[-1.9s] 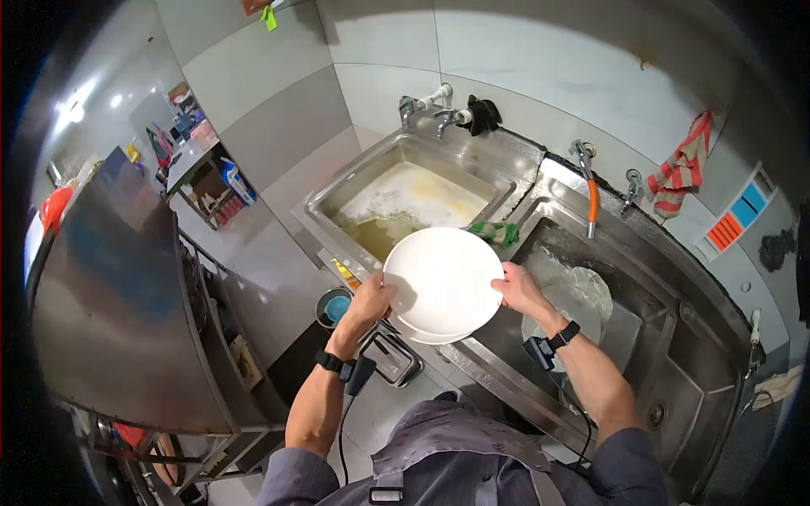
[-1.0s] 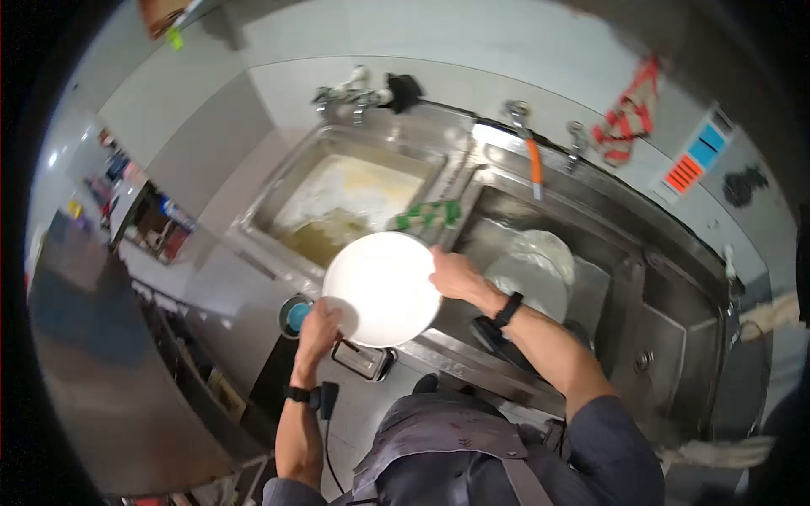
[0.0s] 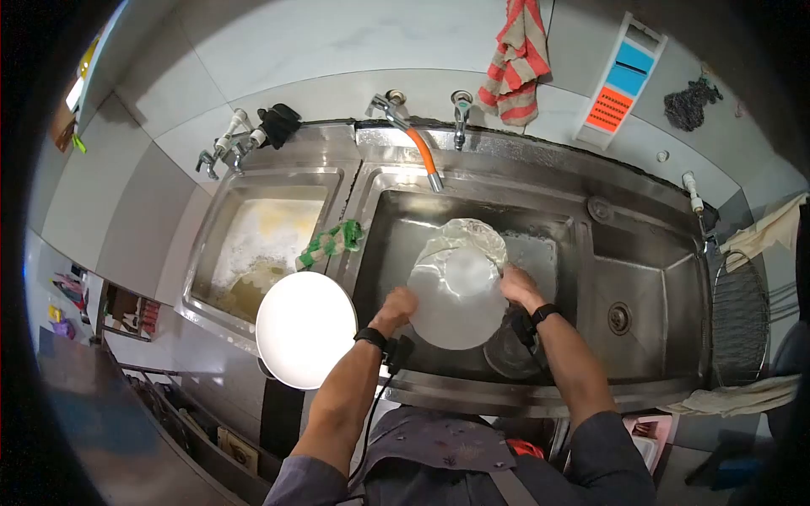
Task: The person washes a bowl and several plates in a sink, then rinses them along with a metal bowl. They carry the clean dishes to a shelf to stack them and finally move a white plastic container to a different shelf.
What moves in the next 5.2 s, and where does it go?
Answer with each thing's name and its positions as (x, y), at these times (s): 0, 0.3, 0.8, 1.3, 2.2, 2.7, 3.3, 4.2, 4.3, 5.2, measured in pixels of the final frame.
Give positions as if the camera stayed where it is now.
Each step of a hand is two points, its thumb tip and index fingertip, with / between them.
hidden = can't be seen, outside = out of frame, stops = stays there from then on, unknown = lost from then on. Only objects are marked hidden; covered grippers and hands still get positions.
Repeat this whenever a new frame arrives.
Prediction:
white plate with small floral print: (457, 299) (460, 301) (461, 284) (458, 276) (485, 284) (482, 283) (535, 297) (450, 274) (411, 275) (305, 331)
left hand: (410, 313)/(402, 309) (418, 316)/(419, 306) (433, 296)/(440, 293) (432, 302)/(433, 299) (454, 317)/(453, 324) (443, 309)/(442, 309) (493, 333)/(494, 340) (402, 323)/(400, 334) (360, 325)/(364, 329) (274, 378)/(266, 365)
right hand: (501, 278)/(506, 272) (493, 278)/(501, 269) (445, 277)/(436, 253) (495, 299)/(493, 285) (527, 268)/(531, 262) (526, 278)/(530, 273) (585, 259)/(575, 253) (505, 239)/(493, 222) (469, 245)/(454, 229) (336, 303)/(328, 283)

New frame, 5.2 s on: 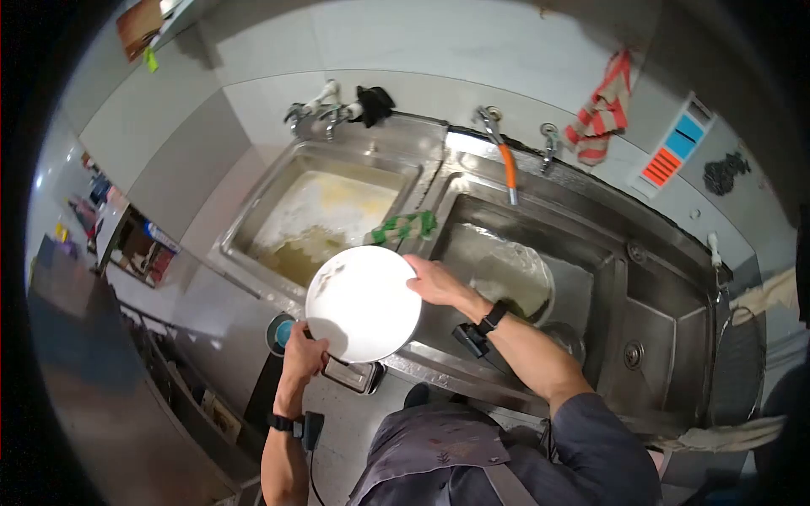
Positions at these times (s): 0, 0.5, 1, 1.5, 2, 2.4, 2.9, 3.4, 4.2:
cream scalloped plate with green patch: (510, 281) (510, 281) (510, 282) (526, 274) (531, 288) (524, 299) (514, 268) (520, 241) (526, 238)
cream scalloped plate with green patch: hidden hidden hidden hidden (532, 253) (532, 253) (532, 253) (521, 285) (546, 268)
left hand: (324, 342)/(316, 328) (352, 318)/(340, 308) (488, 316)/(478, 307) (484, 300)/(468, 288) (504, 274)/(491, 268) (490, 262)/(482, 274) (492, 271)/(485, 263) (490, 246)/(487, 235) (494, 243)/(494, 231)
right hand: (411, 280)/(404, 261) (515, 263)/(519, 263) (538, 281)/(549, 277) (552, 276)/(555, 268) (555, 292)/(546, 274) (539, 280)/(549, 281) (549, 267)/(539, 274) (522, 293)/(528, 281) (545, 265)/(541, 268)

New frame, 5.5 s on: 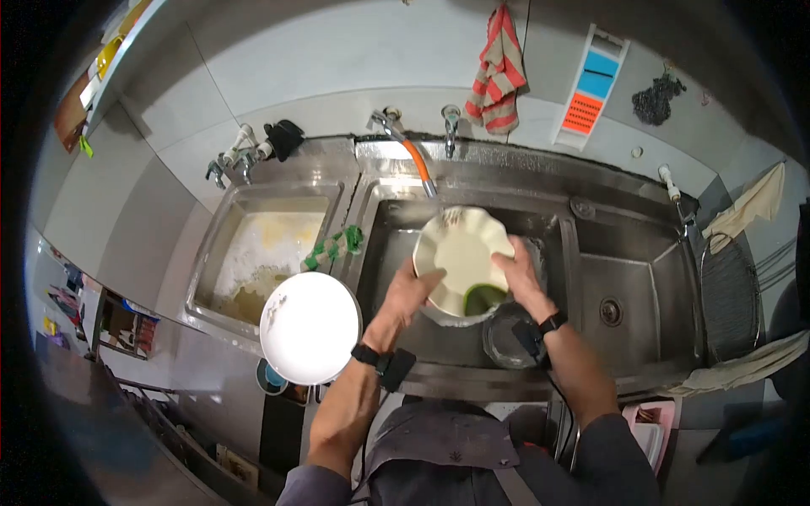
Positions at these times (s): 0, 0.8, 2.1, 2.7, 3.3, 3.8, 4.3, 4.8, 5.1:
cream scalloped plate with green patch: (463, 261) (464, 236) (319, 317) (312, 326) (306, 327) stops
large white bowl: (461, 311) (461, 311) (461, 311) (461, 311) (450, 282) (464, 263) (486, 268) (494, 298) (486, 300)
left hand: (443, 276)/(439, 264) (424, 255)/(427, 229) (279, 348)/(262, 343) (278, 349)/(263, 341) (299, 323)/(281, 308) (375, 311)/(364, 290) (443, 280)/(433, 251) (456, 295)/(449, 298) (454, 299)/(447, 307)
right hand: (495, 255)/(499, 242) (503, 235)/(512, 217) (322, 309)/(318, 291) (449, 252)/(453, 248) (485, 280)/(487, 285) (499, 250)/(501, 245) (525, 255)/(526, 241) (514, 278)/(516, 259) (465, 289)/(454, 264)

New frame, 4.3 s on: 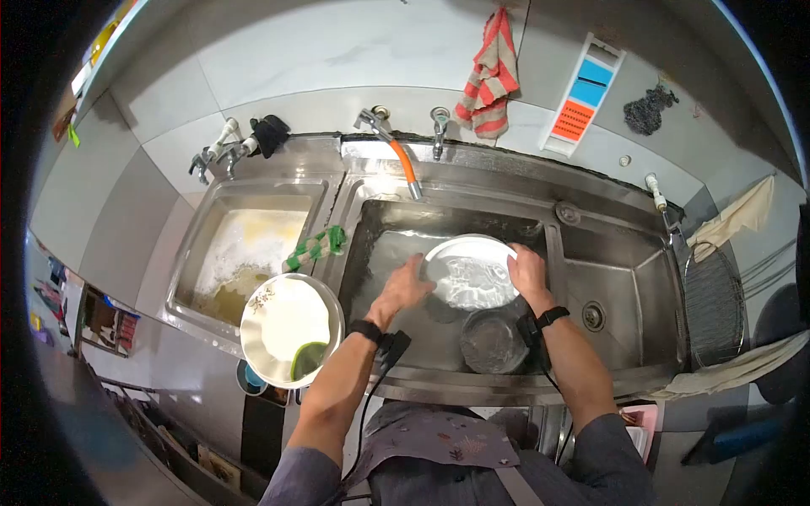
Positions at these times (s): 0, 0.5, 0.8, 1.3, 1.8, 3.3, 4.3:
large white bowl: (471, 272) (477, 303) (469, 306) (451, 277) (469, 247) (276, 287) (273, 325)
left hand: (427, 284)/(418, 254) (439, 299)/(432, 301) (437, 302)/(430, 310) (409, 276)/(408, 255) (400, 278)/(424, 240) (224, 308)/(207, 288) (224, 317)/(201, 298)
right hand: (509, 260)/(511, 246) (497, 282)/(500, 263) (448, 293)/(438, 267) (487, 278)/(490, 277) (514, 239)/(512, 223) (326, 246)/(329, 210) (463, 277)/(466, 269)

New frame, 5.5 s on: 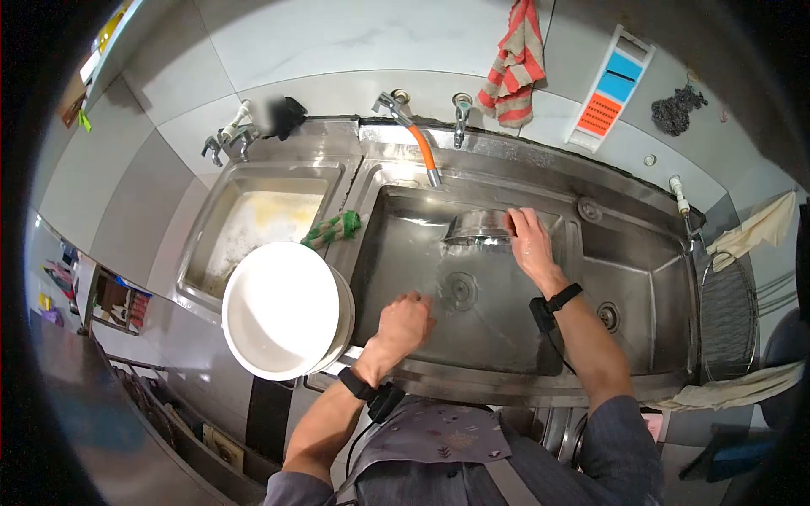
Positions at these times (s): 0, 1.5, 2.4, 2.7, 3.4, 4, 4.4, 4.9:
large white bowl: (281, 311) (281, 311) (281, 311) (281, 311) (285, 311) (286, 310) (303, 293) (367, 219)
stainless steel bowl: (481, 229) (463, 240) (309, 259) (263, 310) (273, 319) (276, 316) (296, 301) (360, 240)
left hand: (431, 322)/(424, 309) (443, 269)/(418, 232) (283, 279)/(266, 259) (241, 331)/(233, 330) (239, 330)/(246, 318) (245, 329)/(255, 322) (259, 317)/(265, 304) (303, 272)/(270, 209)
right hand: (517, 231)/(512, 218) (517, 246)/(511, 208) (383, 242)/(388, 215) (310, 280)/(314, 263) (302, 294)/(310, 291) (318, 299)/(316, 295) (350, 283)/(343, 276) (449, 223)/(445, 154)

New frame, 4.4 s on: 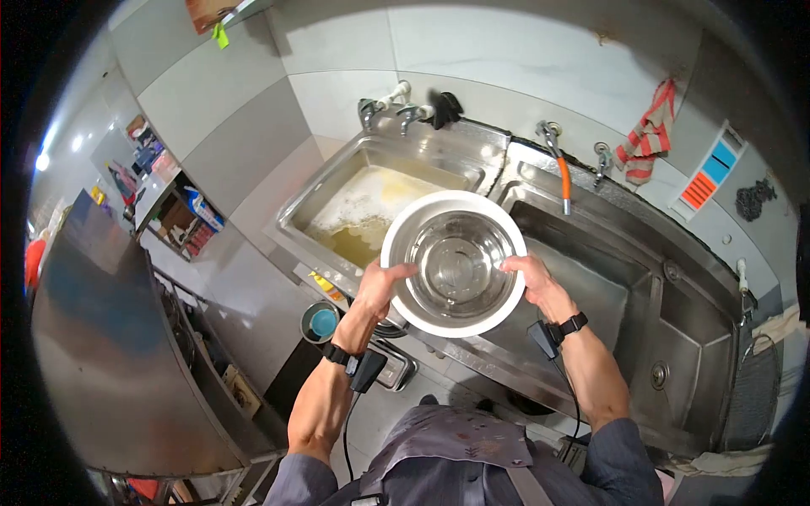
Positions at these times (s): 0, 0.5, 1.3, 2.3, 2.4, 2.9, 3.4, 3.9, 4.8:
white plate with small floral print: hidden (555, 163) (646, 162) (627, 177) (597, 189) hidden hidden hidden hidden
cream scalloped plate with green patch: hidden hidden (647, 179) (625, 180) hidden hidden hidden hidden hidden
large white bowl: (453, 263) (556, 215) (637, 222) (621, 238) (599, 243) (520, 291) (361, 364) (265, 463) outside
stainless steel bowl: (457, 266) (565, 224) (654, 244) (638, 250) (612, 252) (526, 295) (361, 373) (261, 469) outside
left hand: (414, 269)/(415, 260) (517, 233)/(489, 176) (582, 247)/(588, 162) (589, 264)/(566, 190) (572, 268)/(539, 211) (487, 311)/(474, 287) (317, 404)/(307, 379) (258, 498)/(254, 489) outside
right hand: (504, 267)/(496, 259) (613, 236)/(615, 187) (686, 250)/(698, 186) (674, 259)/(680, 201) (654, 257)/(645, 231) (572, 284)/(556, 269) (414, 346)/(402, 337) (260, 439)/(255, 434) outside

